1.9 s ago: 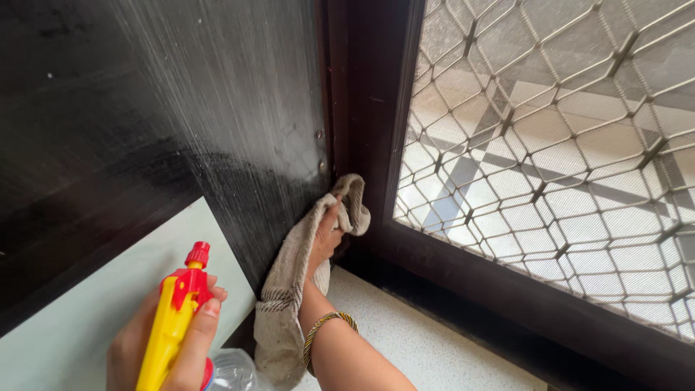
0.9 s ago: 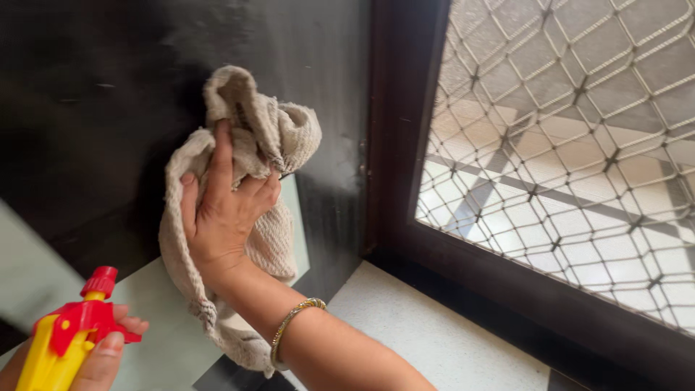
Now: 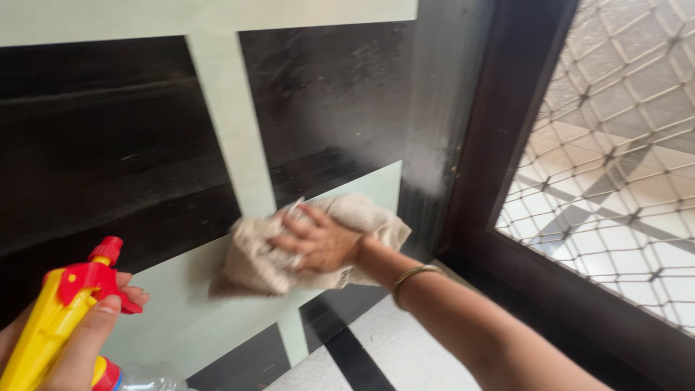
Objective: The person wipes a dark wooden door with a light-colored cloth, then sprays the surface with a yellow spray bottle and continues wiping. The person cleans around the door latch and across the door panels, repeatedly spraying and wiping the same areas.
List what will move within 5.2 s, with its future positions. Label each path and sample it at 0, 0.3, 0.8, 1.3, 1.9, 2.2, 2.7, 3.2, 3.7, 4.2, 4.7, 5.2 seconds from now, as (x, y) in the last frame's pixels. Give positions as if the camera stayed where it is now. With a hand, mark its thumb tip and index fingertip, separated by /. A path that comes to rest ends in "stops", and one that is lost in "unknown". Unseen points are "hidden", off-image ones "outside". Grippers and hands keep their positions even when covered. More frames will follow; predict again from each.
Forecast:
beige cleaning cloth: (307, 245) (271, 197) (162, 326) (260, 314) (70, 321) outside outside (207, 389) outside outside (290, 351) outside
clear spray bottle with yellow and red trigger head: (81, 342) (33, 382) outside outside outside outside outside outside outside outside outside outside
left hand: (110, 298)/(120, 282) (50, 331)/(83, 313) outside outside outside outside outside outside outside outside outside outside
right hand: (293, 273)/(273, 264) (239, 210)/(237, 185) (120, 377)/(91, 341) (239, 325)/(187, 372) (15, 370)/(9, 339) outside outside outside outside outside (298, 378)/outside outside

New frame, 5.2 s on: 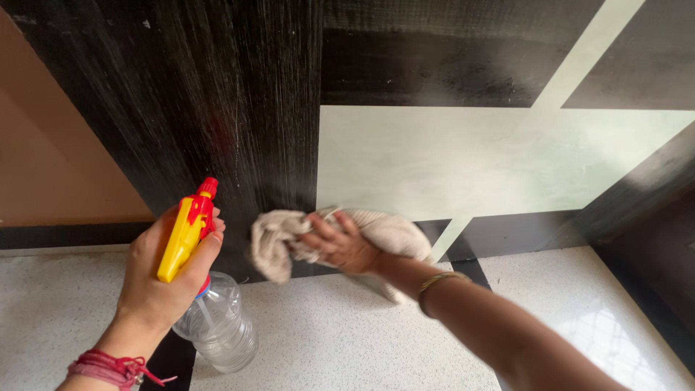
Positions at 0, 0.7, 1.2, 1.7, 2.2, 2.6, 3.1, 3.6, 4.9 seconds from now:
beige cleaning cloth: (345, 243) (374, 228) (442, 238) (414, 199) (457, 216) (451, 247) (410, 254) (438, 287) (347, 270)
clear spray bottle with yellow and red trigger head: (206, 285) (224, 277) (280, 272) (309, 264) (373, 263) (420, 262) (410, 252) (363, 248) (244, 288)
left hand: (215, 235)/(212, 214) (237, 226)/(236, 204) (300, 227)/(299, 201) (326, 218)/(325, 196) (393, 222)/(388, 201) (438, 226)/(435, 209) (428, 217)/(425, 198) (381, 206)/(376, 186) (247, 238)/(237, 219)
right hand: (311, 248)/(288, 248) (362, 247)/(339, 220) (442, 216)/(488, 210) (380, 178)/(415, 144) (453, 184)/(500, 173) (490, 217)/(517, 227) (434, 220)/(444, 227) (438, 256)/(406, 242) (360, 224)/(328, 216)

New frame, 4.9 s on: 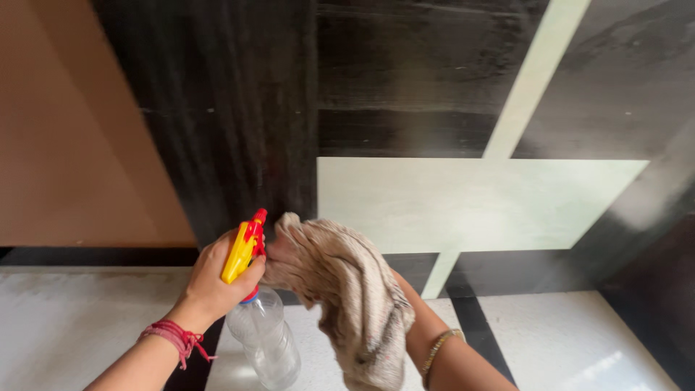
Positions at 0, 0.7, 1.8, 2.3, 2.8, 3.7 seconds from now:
beige cleaning cloth: (345, 293) (221, 313) (346, 268) (349, 248) (369, 218) (364, 218)
clear spray bottle with yellow and red trigger head: (255, 302) (134, 299) (144, 253) stops
left hand: (262, 258)/(255, 242) (134, 245)/(96, 239) (320, 254)/(325, 206) (347, 220)/(352, 199) (374, 178)/(375, 160) (351, 174)/(361, 150)
right hand: (358, 252)/(332, 244) (196, 250)/(176, 254) (323, 240)/(307, 210) (347, 265)/(355, 236) (352, 228)/(371, 184) (362, 214)/(360, 187)

